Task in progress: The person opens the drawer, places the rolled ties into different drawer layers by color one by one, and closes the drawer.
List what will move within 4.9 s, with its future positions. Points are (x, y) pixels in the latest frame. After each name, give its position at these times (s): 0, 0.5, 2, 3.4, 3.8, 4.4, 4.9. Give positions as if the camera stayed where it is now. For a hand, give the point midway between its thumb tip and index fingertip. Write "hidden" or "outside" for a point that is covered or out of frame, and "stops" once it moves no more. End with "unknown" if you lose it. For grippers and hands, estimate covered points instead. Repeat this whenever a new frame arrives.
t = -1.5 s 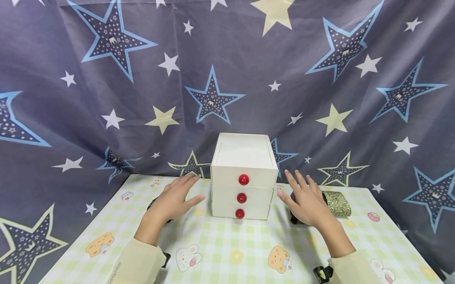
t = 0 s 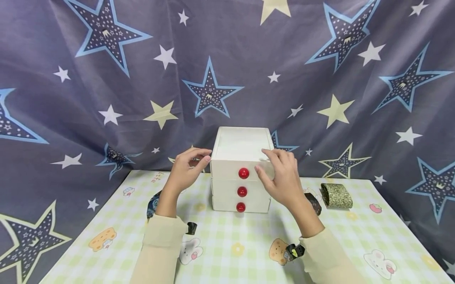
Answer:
right hand: (252, 159) (243, 163) (232, 173) (232, 173) (233, 173) (233, 175) (232, 179)

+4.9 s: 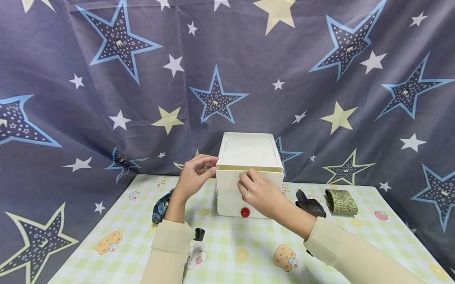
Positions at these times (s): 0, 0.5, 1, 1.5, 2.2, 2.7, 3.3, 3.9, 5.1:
white drawer with red knob: (249, 179) (250, 180) (250, 182) (249, 184) (250, 187) (250, 189) (250, 190) (250, 192) (251, 195)
right hand: (237, 183) (239, 183) (239, 186) (239, 189) (238, 194) (238, 196) (236, 201) (238, 203) (238, 210)

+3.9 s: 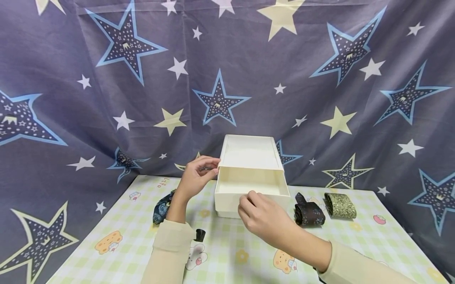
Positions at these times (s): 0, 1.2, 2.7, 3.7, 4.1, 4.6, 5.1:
right hand: (240, 204) (239, 210) (239, 217) (238, 219) (237, 224) (245, 213) (279, 191)

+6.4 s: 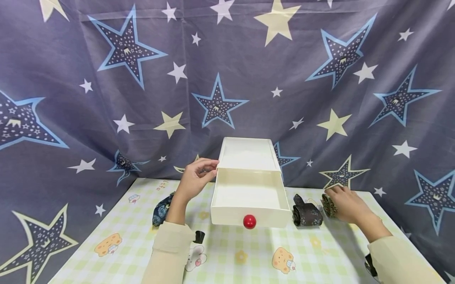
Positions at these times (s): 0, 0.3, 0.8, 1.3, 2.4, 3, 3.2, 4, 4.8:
green patterned rolled tie: (335, 206) (334, 205) (333, 205) (333, 204) (333, 202) (333, 202) (333, 201) (333, 180) (323, 162)
right hand: (324, 201) (325, 205) (326, 204) (326, 202) (324, 203) (323, 204) (322, 201) (326, 181) (317, 164)

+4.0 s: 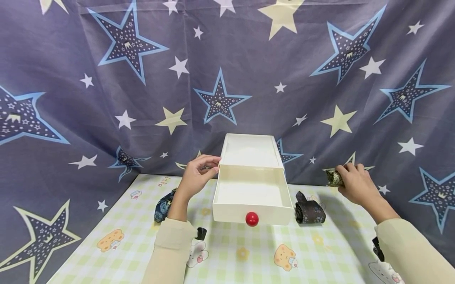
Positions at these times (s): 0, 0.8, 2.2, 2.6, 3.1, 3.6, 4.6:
green patterned rolled tie: (337, 177) (327, 160) (291, 156) (275, 162) (257, 177) (250, 184) (251, 186)
right hand: (330, 178) (321, 161) (287, 157) (274, 163) (255, 176) (247, 182) (243, 191)

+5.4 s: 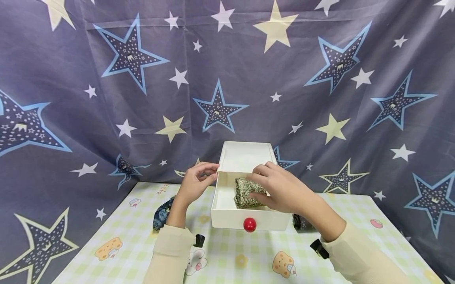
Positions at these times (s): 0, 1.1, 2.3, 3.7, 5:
white drawer with red knob: (250, 203) (250, 203) (250, 203) (250, 199) (249, 194)
right hand: (241, 187) (233, 222) (236, 219) (239, 211) (241, 199)

